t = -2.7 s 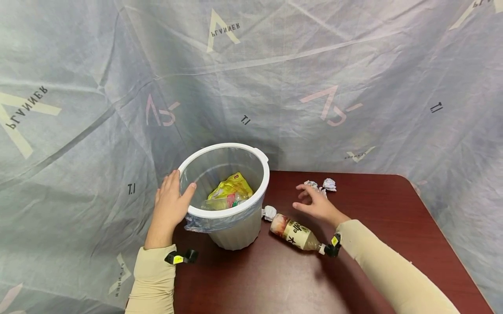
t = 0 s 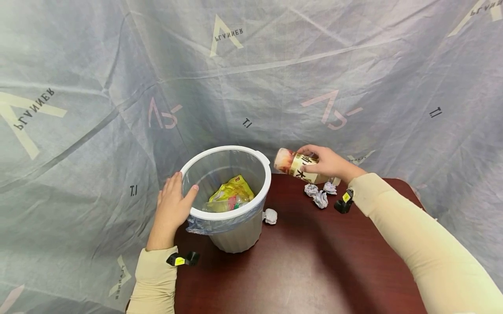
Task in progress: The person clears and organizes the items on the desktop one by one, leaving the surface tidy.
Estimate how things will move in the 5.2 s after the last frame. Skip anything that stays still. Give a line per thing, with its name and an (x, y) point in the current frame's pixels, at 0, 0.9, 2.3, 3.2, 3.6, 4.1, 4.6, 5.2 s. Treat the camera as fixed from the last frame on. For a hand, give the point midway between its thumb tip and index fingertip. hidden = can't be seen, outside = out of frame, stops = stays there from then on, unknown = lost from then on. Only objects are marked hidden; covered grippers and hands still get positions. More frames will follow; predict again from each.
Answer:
plastic drink bottle with cream label: (303, 167) (269, 151) (234, 193) stops
crumpled white paper ball: (270, 216) (270, 216) (270, 216) (270, 216) (270, 216) (270, 216) (271, 216) (277, 204)
right hand: (300, 160) (265, 145) (221, 154) (274, 143) (276, 175) (272, 205) (269, 217) (277, 203)

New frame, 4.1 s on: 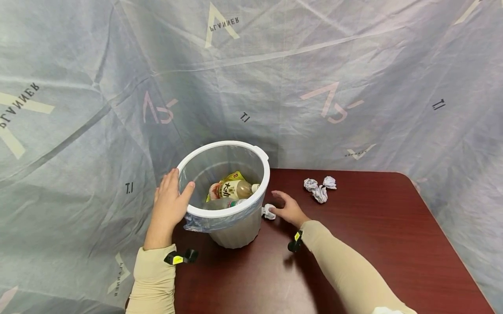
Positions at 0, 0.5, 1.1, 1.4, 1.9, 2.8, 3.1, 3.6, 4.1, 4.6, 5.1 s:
crumpled white paper ball: (269, 211) (270, 212) (275, 200) (280, 189) (281, 170) (272, 141) (259, 142) (236, 152) (207, 192) stops
right hand: (271, 201) (268, 213) (276, 199) (280, 188) (282, 168) (273, 140) (259, 141) (237, 150) (231, 153) (254, 142) (300, 134)

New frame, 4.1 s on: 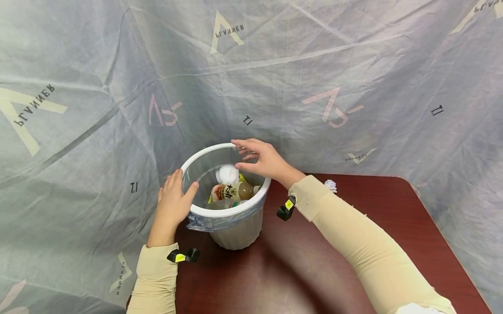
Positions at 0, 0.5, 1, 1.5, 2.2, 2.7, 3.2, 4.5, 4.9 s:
crumpled white paper ball: (321, 197) (321, 197) (321, 197) (321, 197) (321, 197) (320, 197) (322, 190) (311, 153) (298, 145)
right hand: (234, 154) (257, 144) (302, 136) (321, 158) (326, 189) (323, 199) (324, 193) (315, 155) (301, 148)

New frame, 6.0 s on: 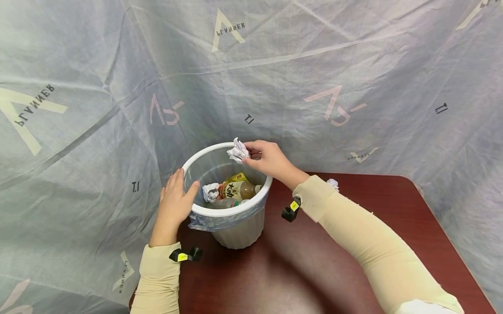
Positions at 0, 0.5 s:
crumpled white paper ball: (238, 152) (227, 189)

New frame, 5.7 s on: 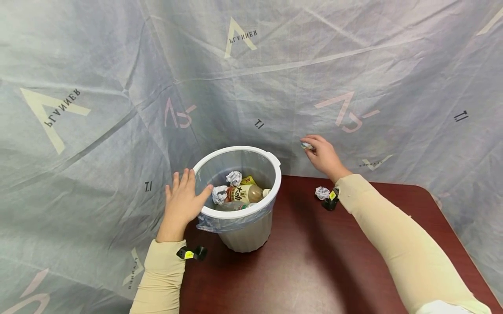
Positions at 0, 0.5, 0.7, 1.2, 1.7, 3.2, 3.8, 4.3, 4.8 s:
crumpled white paper ball: (307, 146) (280, 143) (268, 144) (246, 156) (221, 195) stops
right hand: (304, 145) (277, 142) (266, 144) (243, 154) (237, 155) (321, 163) (323, 189) (318, 200) (319, 200)

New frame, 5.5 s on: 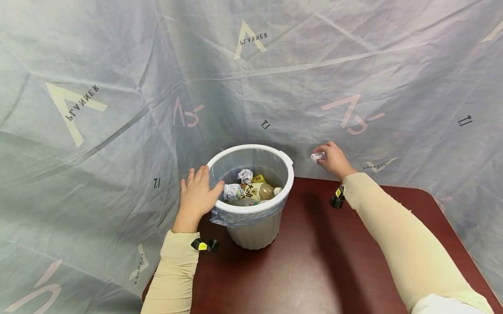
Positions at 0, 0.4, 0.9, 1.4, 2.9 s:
crumpled white paper ball: (318, 157) (304, 139) (273, 136) (253, 143) (258, 178)
left hand: (215, 173) (217, 172) (218, 172) (218, 172) (234, 163)
right hand: (318, 157) (301, 140) (269, 137) (249, 145) (289, 154)

